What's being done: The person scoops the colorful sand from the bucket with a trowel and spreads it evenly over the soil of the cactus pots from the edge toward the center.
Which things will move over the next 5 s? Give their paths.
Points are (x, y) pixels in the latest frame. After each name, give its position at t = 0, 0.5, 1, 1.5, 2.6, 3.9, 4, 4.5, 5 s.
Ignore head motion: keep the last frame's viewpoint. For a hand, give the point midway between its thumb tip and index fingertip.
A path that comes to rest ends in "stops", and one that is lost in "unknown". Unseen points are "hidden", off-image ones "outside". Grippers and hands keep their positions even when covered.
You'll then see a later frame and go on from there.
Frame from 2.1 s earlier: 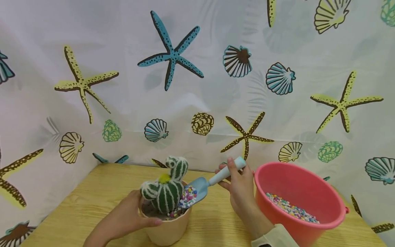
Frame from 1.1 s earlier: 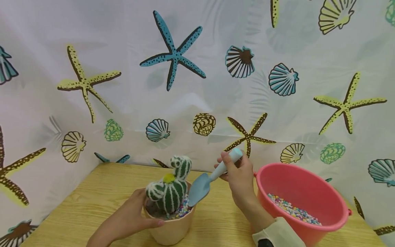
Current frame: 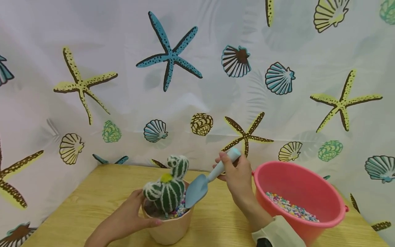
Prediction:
light blue plastic trowel: (208, 179) (224, 172) (245, 169) (267, 165) (303, 170) (306, 186) (306, 186) (306, 186) (294, 182)
left hand: (152, 194) (148, 194) (144, 206) (158, 215) (218, 208) (242, 179) (244, 178) (251, 178) (251, 178)
right hand: (209, 150) (227, 145) (247, 143) (270, 139) (304, 144) (292, 157) (292, 158) (292, 160) (281, 156)

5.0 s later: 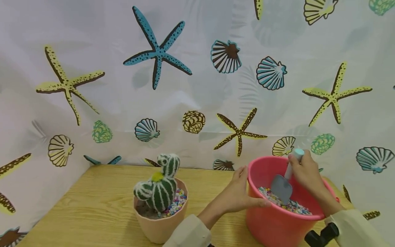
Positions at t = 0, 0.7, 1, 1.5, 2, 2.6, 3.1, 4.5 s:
light blue plastic trowel: (286, 179) (285, 180) (298, 178) (286, 184) (283, 182) (284, 182) (287, 177) (290, 168)
right hand: (274, 152) (278, 150) (282, 153) (270, 155) (277, 153) (283, 157) (295, 158) (301, 155)

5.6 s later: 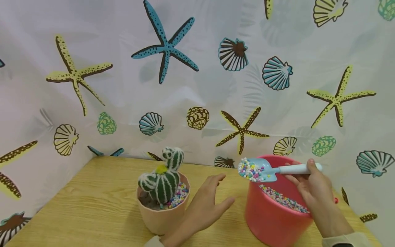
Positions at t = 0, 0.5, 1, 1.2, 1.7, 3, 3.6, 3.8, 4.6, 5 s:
light blue plastic trowel: (276, 170) (267, 172) (255, 174) (251, 173) (240, 172) (212, 178) (212, 176) (212, 175) stops
left hand: (217, 178) (201, 184) (185, 191) (178, 191) (159, 193) (149, 182) (141, 185) (143, 184) (144, 185) (140, 186)
right hand: (288, 155) (279, 155) (268, 155) (265, 154) (253, 153) (227, 158) (226, 157) (227, 156) (224, 155) (223, 154)

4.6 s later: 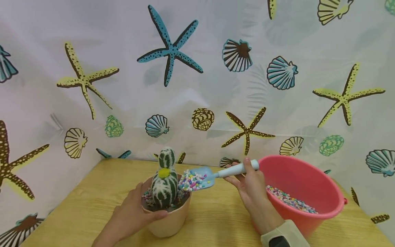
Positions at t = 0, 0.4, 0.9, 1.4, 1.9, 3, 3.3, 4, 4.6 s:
light blue plastic trowel: (216, 175) (216, 175) (214, 178) (210, 179) (208, 175) (203, 168) (200, 170) (199, 172) (209, 169)
left hand: (151, 186) (147, 187) (153, 188) (150, 188) (150, 188) (150, 189) (150, 189) (151, 189) (144, 194)
right hand: (230, 155) (229, 155) (226, 156) (219, 154) (212, 145) (200, 142) (196, 143) (197, 144) (210, 141)

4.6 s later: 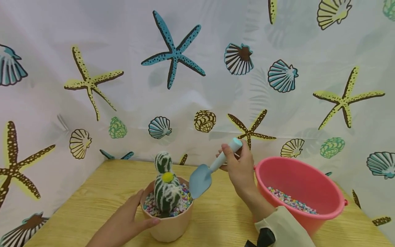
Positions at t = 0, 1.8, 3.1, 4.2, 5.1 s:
light blue plastic trowel: (211, 169) (294, 161) (306, 177) (292, 181) (289, 179)
left hand: (147, 194) (207, 208) (236, 172) (252, 172) (253, 173)
right hand: (212, 142) (303, 138) (293, 151) (278, 155) (273, 157)

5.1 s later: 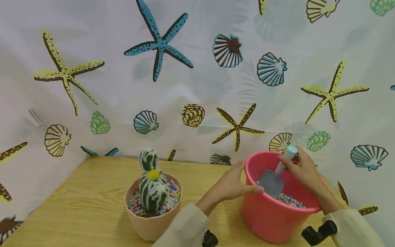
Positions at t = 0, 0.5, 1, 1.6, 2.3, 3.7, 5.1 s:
light blue plastic trowel: (277, 174) (287, 173) (285, 178) (276, 173) (282, 170) (286, 163) (286, 163)
left hand: (242, 169) (242, 168) (242, 166) (240, 165) (240, 166) (240, 165) (214, 184)
right hand: (262, 152) (274, 148) (267, 152) (271, 144) (286, 150) (293, 149) (297, 149)

